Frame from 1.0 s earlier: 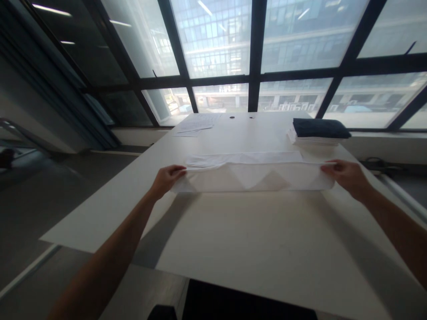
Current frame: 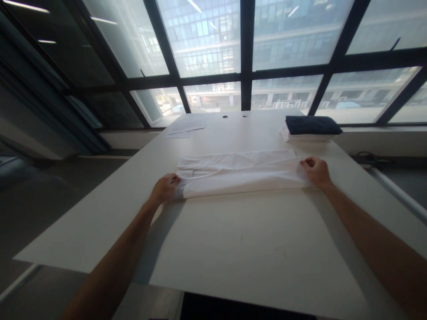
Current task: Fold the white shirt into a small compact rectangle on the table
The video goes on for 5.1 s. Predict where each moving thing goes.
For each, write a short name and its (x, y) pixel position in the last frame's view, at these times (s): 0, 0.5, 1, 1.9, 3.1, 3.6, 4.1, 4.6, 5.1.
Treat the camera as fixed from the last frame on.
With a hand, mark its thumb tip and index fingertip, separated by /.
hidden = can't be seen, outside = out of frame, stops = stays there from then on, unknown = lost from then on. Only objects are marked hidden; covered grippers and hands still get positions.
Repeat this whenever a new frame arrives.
left hand: (180, 178)/(180, 182) (181, 179)/(180, 183) (242, 195)/(246, 182) (247, 196)/(248, 181) (247, 196)/(247, 181) (246, 192)/(248, 180) (233, 183)/(231, 171) stops
right hand: (301, 162)/(303, 164) (300, 168)/(303, 169) (262, 185)/(257, 173) (267, 171)/(262, 163) (265, 176)/(264, 166) (299, 165)/(303, 156) (267, 178)/(264, 169) (279, 175)/(278, 165) (244, 201)/(237, 188)

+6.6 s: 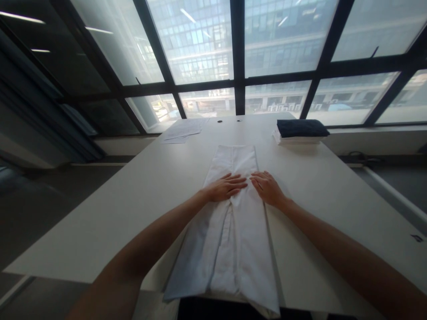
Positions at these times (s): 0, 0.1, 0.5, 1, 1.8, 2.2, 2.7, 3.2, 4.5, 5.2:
white shirt: (233, 200) (232, 200) (238, 201) (238, 189) (233, 188) (230, 189) (230, 190) (230, 191) (227, 186) (226, 186)
left hand: (239, 190)/(248, 184) (239, 190)/(249, 185) (233, 179)/(236, 173) (234, 174)/(227, 166) (195, 183)/(194, 174) (162, 188)/(163, 184) (165, 188)/(164, 189) (164, 187)/(163, 186) (240, 180)/(238, 171) (247, 177)/(247, 175)
right hand: (252, 180)/(248, 180) (253, 179)/(248, 180) (269, 166)/(263, 165) unknown

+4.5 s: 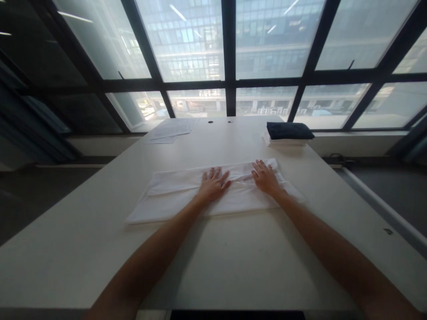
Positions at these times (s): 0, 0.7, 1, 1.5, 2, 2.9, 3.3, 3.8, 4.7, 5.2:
left hand: (231, 183)/(229, 173) (237, 180)/(238, 178) (239, 176)/(241, 178) (240, 181)/(242, 180) (240, 180)/(243, 180) (244, 189)/(245, 178) (245, 190)/(245, 178) (243, 186)/(240, 174) (201, 172)/(200, 164) (248, 181)/(247, 172)
right hand: (253, 174)/(251, 167) (291, 167)/(286, 166) (279, 165)/(279, 169) (278, 170)/(278, 171) (272, 167)/(272, 163) (247, 171)/(248, 165) (259, 166)/(262, 158) (249, 176)/(250, 168) (250, 177)/(250, 168) (256, 172)/(256, 166)

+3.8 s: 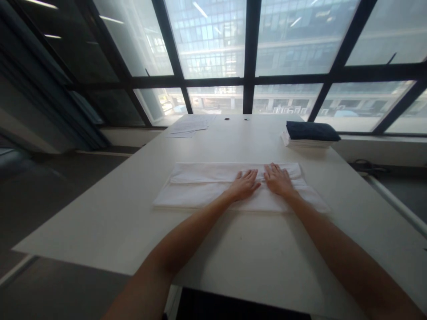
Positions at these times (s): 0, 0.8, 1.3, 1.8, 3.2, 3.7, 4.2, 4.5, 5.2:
white shirt: (238, 187) (238, 187) (238, 187) (238, 187) (224, 184) (214, 184) stops
left hand: (260, 183)/(257, 171) (219, 166)/(218, 158) (265, 178)/(264, 169) (271, 180)/(267, 171) (248, 150)/(261, 156) (249, 164)/(255, 163) (248, 165)/(250, 164) stops
right hand: (266, 174)/(267, 166) (266, 175)/(267, 166) (274, 171)/(273, 165) (311, 166)/(308, 171) (256, 163)/(255, 164) (258, 204)/(261, 176) (272, 208)/(260, 190) (262, 167)/(261, 159) (244, 187)/(248, 174)

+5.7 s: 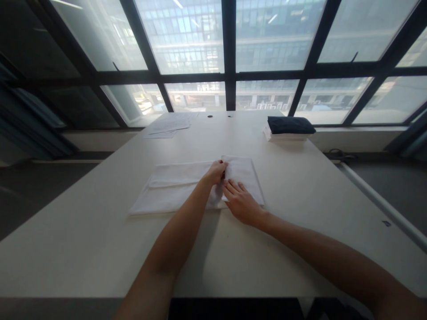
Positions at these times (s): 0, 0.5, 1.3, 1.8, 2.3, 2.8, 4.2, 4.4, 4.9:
left hand: (230, 163)/(229, 163) (228, 160)/(225, 153) (236, 170)/(231, 160) stops
right hand: (225, 199)/(220, 185) (227, 189)/(224, 177) (246, 163)/(246, 156) (239, 163)/(240, 157) (243, 195)/(240, 182) (226, 201)/(222, 196) (240, 172)/(238, 164) (253, 162)/(253, 157) (245, 162)/(247, 157)

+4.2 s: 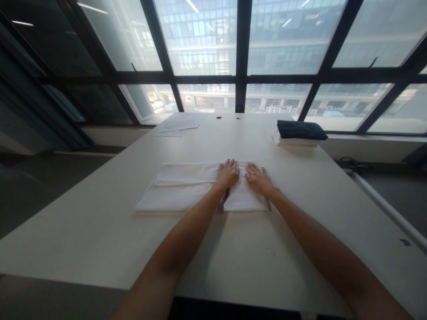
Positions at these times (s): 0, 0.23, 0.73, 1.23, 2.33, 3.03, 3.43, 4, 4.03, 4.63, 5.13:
white shirt: (206, 187) (206, 187) (206, 187) (206, 187) hidden (223, 186) stops
right hand: (247, 175)/(246, 167) (261, 166)/(261, 160) (253, 165)/(255, 160) (235, 180)/(235, 169) unknown

